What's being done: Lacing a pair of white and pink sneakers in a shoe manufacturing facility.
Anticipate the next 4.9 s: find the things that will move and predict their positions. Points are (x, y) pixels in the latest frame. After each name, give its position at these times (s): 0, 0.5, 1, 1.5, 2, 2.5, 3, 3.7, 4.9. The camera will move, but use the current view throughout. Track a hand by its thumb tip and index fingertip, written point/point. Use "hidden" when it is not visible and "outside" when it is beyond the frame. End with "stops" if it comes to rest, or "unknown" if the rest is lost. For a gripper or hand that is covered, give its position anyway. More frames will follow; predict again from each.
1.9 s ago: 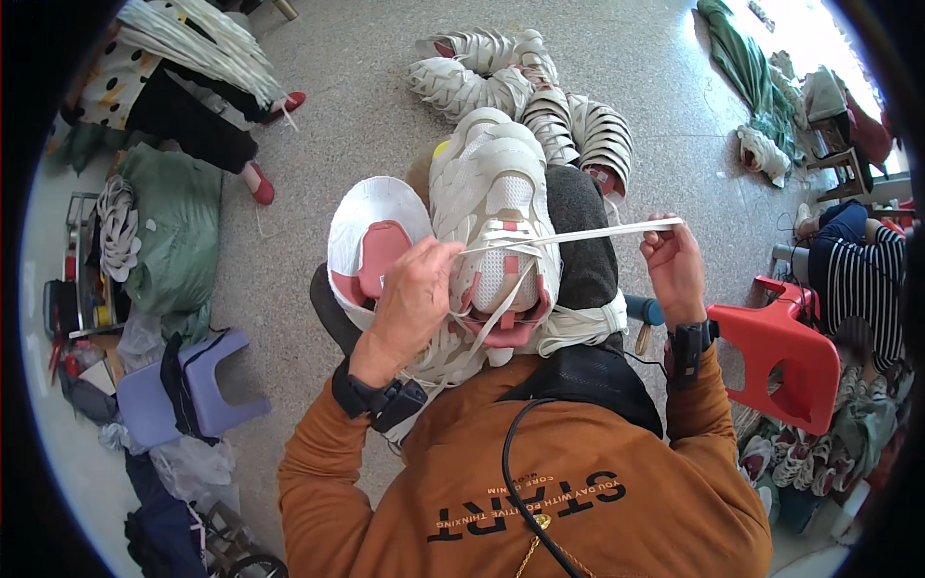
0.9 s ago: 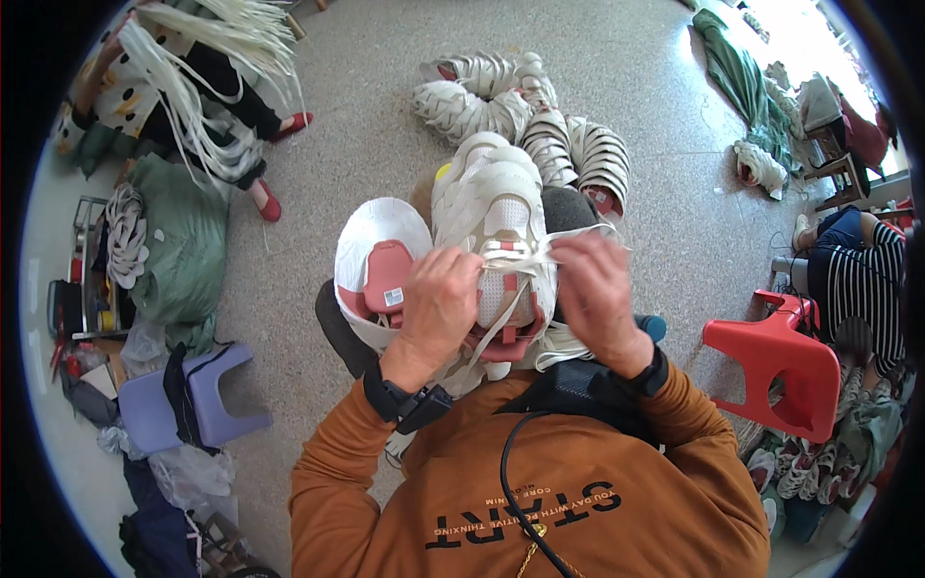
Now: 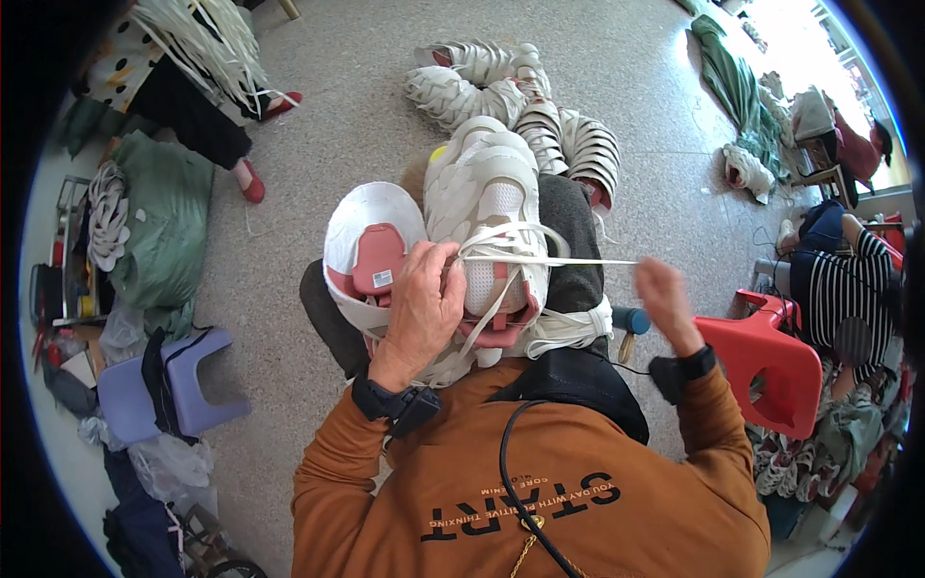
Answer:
white and pink sneaker upper: (499, 263) (502, 264) (496, 266) (499, 264) (497, 263) (503, 258) (506, 265) (497, 268) (476, 242)
white flat shoelace: (506, 254) (512, 256) (499, 252) (496, 252) (499, 253) (503, 248) (525, 248) (511, 256) (518, 268)
left hand: (453, 266)/(455, 249) (474, 253)/(485, 230) (471, 263)/(475, 255) (472, 257)/(471, 231) (472, 264)/(465, 251) (498, 277)/(502, 260) (500, 314)/(530, 307) (480, 320)/(486, 314) (455, 284)/(461, 276)
right hand: (636, 272)/(640, 283) (587, 261)/(583, 249) (517, 268)/(537, 275) (516, 279)/(538, 283) (544, 292)/(548, 292) (517, 352)/(522, 347) (550, 281)/(538, 266) (729, 233)/(721, 227) (548, 302)/(534, 313)

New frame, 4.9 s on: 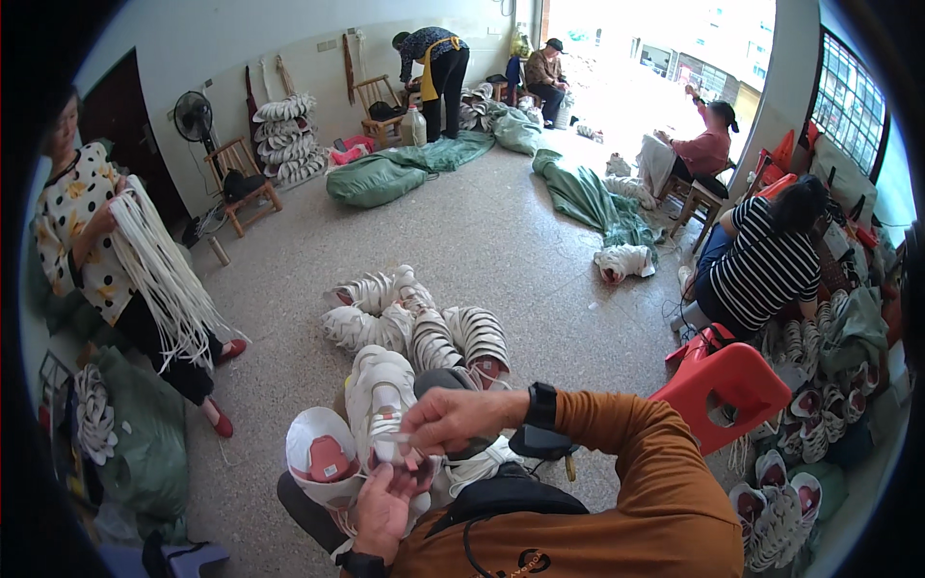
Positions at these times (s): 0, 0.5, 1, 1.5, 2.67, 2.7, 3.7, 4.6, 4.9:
white and pink sneaker upper: (390, 433) (397, 470) (400, 441) (410, 441) (415, 456) (416, 456) (414, 445) stops
white flat shoelace: (387, 431) (331, 425) (387, 441) (394, 439) (384, 447) (384, 447) (445, 443) (403, 435) (405, 435)
left hand: (385, 466)/(389, 461) (393, 459)/(398, 450) (404, 451)/(409, 441) (406, 453)/(408, 439) (407, 453)/(406, 439) (408, 453)/(407, 439) (410, 456)/(413, 440) (410, 459)/(409, 444) (403, 455)/(407, 442)
right hand: (412, 444)/(411, 455) (175, 400)/(195, 429) (418, 449)/(431, 455) (436, 435)/(445, 429) (406, 442)/(409, 436) (405, 442)/(406, 437) (555, 410)/(568, 408) (424, 437)/(441, 438) (460, 397)/(459, 413)

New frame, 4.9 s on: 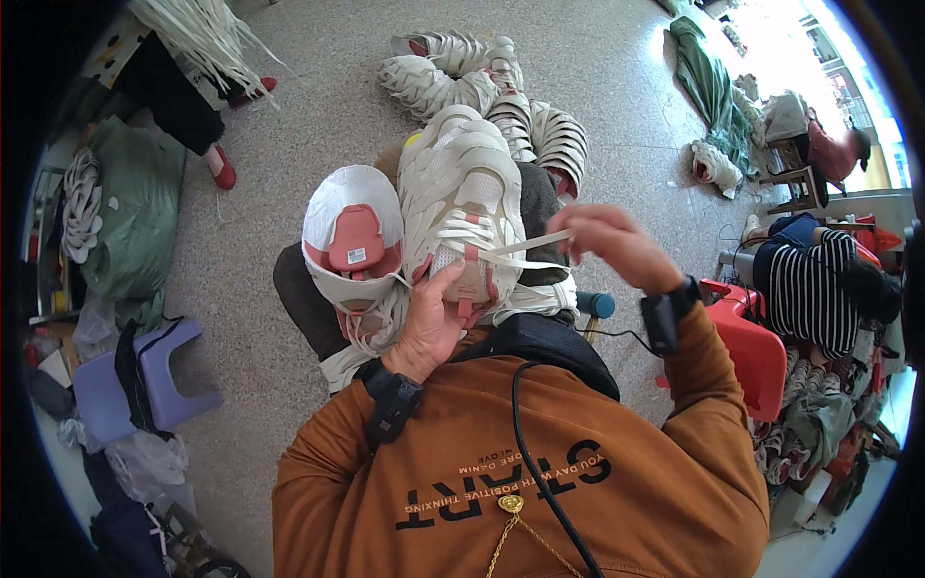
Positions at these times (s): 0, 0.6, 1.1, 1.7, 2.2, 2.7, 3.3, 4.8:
white and pink sneaker upper: (468, 251) (473, 248) (470, 251) (468, 251) (464, 248) (460, 247) (465, 272) (468, 243)
white flat shoelace: (477, 241) (482, 240) (468, 238) (464, 237) (461, 231) (460, 232) (434, 251) (431, 283)
left hand: (460, 263)/(468, 245) (454, 256)/(463, 237) (454, 261)/(472, 250) (453, 263)/(475, 252) (466, 266)/(465, 246) (473, 276)/(464, 257) (471, 278)/(462, 254) (467, 213)/(450, 227)
right hand: (572, 224)/(556, 240) (777, 222)/(766, 227) (493, 266)/(495, 274) (487, 265)/(489, 268) (485, 253)/(487, 247) (474, 262)/(473, 250) (442, 237)/(454, 231) (488, 219)/(475, 210)

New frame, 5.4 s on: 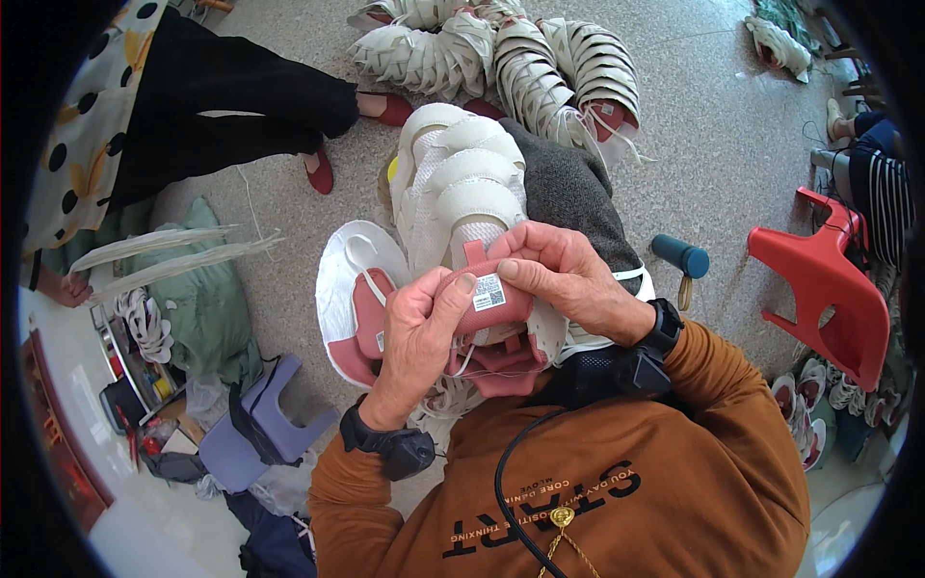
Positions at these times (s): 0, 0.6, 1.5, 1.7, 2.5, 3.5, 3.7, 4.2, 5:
right hand: (504, 266)/(490, 264) (507, 265)/(490, 264) (501, 268)/(489, 264) (502, 267)/(488, 265) (505, 266)/(491, 264) (505, 267)/(493, 263) (505, 273)/(492, 263) (505, 289)/(489, 258) (506, 287)/(490, 258)

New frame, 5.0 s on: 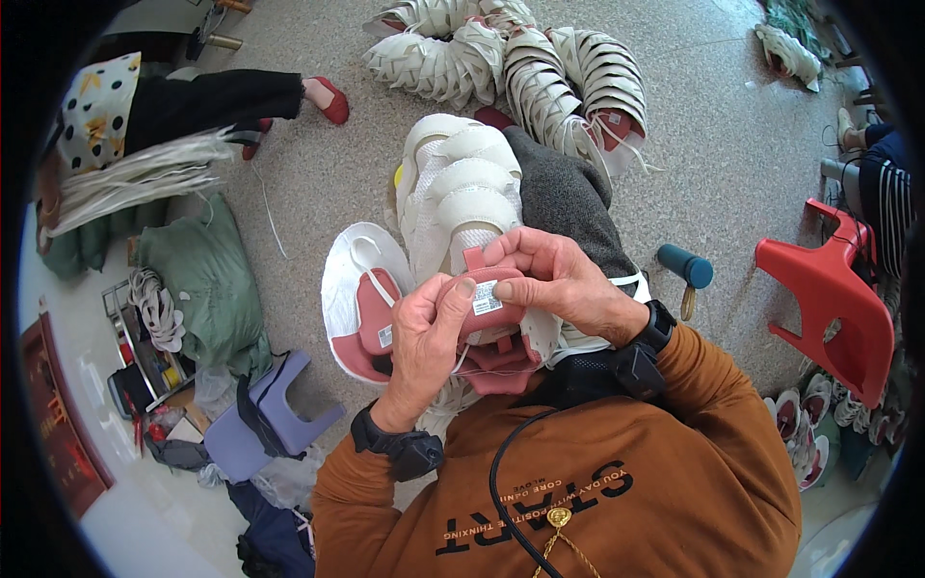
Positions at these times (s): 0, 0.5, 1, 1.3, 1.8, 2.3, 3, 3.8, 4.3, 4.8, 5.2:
left hand: (462, 281)/(480, 289) (463, 282)/(483, 283) (467, 277)/(468, 308) (466, 276)/(470, 305) (466, 277)/(470, 306) (467, 277)/(469, 306) (465, 276)/(471, 303) (463, 275)/(476, 292) (459, 277)/(481, 285) (458, 273)/(472, 303) (460, 273)/(465, 309)

